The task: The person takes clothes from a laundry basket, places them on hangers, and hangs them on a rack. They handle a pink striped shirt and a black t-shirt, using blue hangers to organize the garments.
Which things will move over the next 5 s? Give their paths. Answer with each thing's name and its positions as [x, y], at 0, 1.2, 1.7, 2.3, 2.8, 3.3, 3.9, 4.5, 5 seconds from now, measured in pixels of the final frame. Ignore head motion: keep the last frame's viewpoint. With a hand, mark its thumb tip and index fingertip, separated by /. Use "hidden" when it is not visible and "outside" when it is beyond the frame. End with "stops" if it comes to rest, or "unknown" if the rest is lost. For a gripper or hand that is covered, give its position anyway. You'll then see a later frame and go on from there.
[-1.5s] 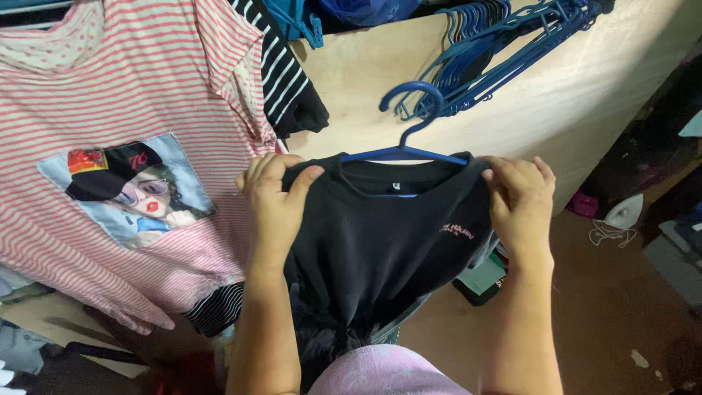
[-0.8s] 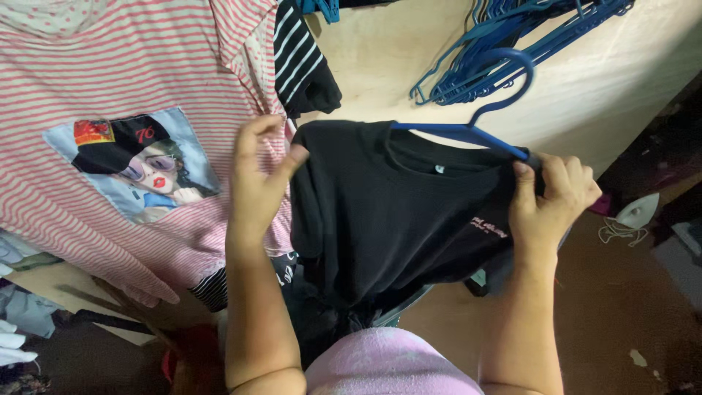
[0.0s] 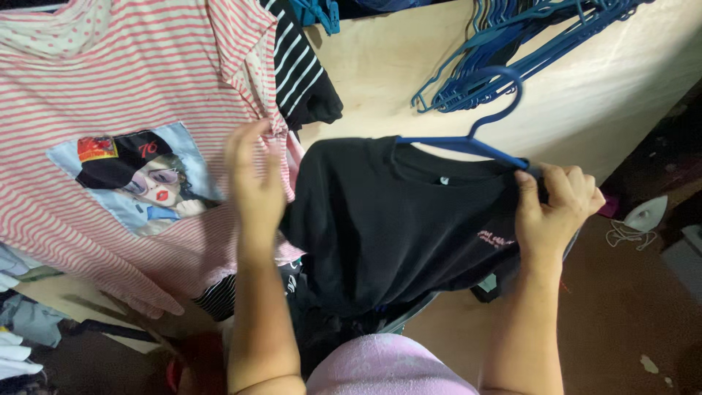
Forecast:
black t-shirt: [408, 233] [400, 251] [401, 251] [399, 249] [389, 234] [348, 222] [370, 255] [402, 238] [407, 239]
blue plastic hanger: [468, 142] [435, 158] [439, 160] [433, 158] [410, 128] [354, 112] [397, 156] [446, 123] [453, 116]
left hand: [280, 146]/[270, 128] [344, 171]/[336, 164] [355, 180]/[342, 165] [349, 173]/[332, 160] [329, 158]/[306, 148] [274, 152]/[251, 152] [316, 166]/[296, 151] [410, 207]/[417, 177] [402, 204]/[408, 198]
right hand: [518, 176]/[530, 176] [491, 178]/[507, 174] [492, 183]/[506, 177] [524, 182]/[521, 166] [530, 187]/[559, 162] [493, 181]/[534, 144] [476, 196]/[494, 190] [513, 188]/[531, 192] [516, 186]/[534, 189]

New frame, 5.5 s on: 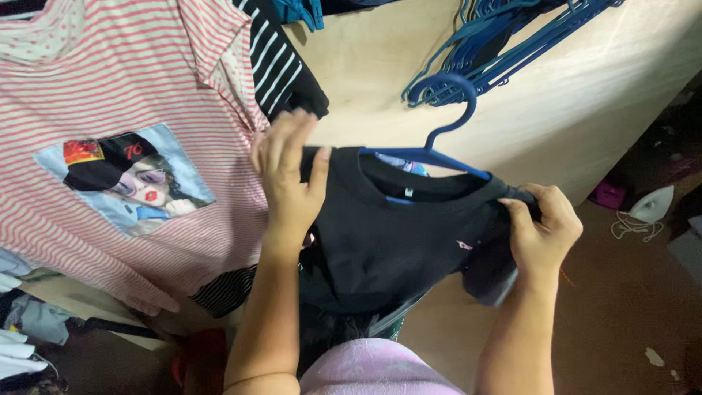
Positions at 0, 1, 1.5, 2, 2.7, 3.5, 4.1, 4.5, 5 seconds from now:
black t-shirt: [386, 247] [347, 254] [334, 267] [322, 271] [345, 199] [348, 176] [368, 173] [362, 175] [336, 179]
blue plastic hanger: [429, 153] [356, 165] [340, 183] [326, 186] [383, 50] outside outside outside outside
left hand: [328, 149]/[315, 123] [300, 180]/[287, 176] [286, 201]/[273, 195] [274, 211]/[266, 199] [285, 224]/[285, 205] [212, 203]/[201, 176] [216, 181]/[191, 150] [260, 188]/[232, 156] [108, 183]/[106, 169]
right hand: [506, 196]/[520, 198] [419, 193]/[425, 170] [418, 211]/[427, 194] [393, 210]/[418, 201] [460, 106]/[505, 104] [491, 47]/[529, 41] [510, 68]/[550, 59] [502, 56]/[545, 54] [504, 51]/[544, 44]

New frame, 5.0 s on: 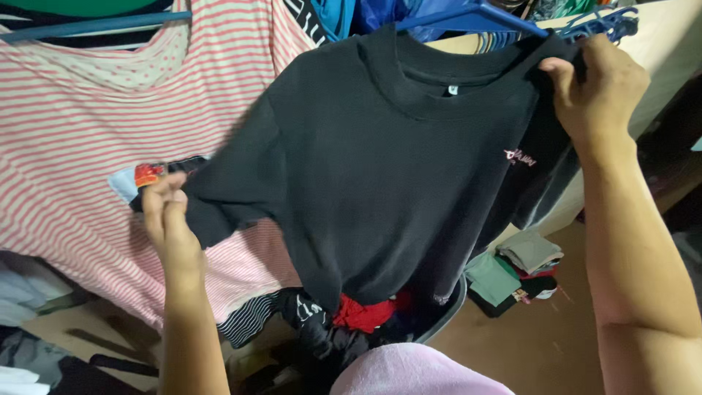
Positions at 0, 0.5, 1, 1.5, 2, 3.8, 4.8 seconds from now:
black t-shirt: [400, 189] [416, 199] [402, 214] [355, 230] [307, 221] [147, 168] [163, 144]
blue plastic hanger: [477, 11] [458, 34] [433, 49] [382, 79] [289, 30] hidden hidden
left hand: [184, 191]/[180, 179] [320, 114]/[305, 57] [348, 94]/[336, 67] [270, 122]/[301, 90] [195, 78]/[191, 45] unknown
right hand: [549, 79]/[584, 73] [537, 93]/[574, 83] [507, 92]/[546, 88] [458, 120]/[478, 105] [392, 70]/[375, 28] [242, 141]/[184, 86] [242, 71]/[188, 3]

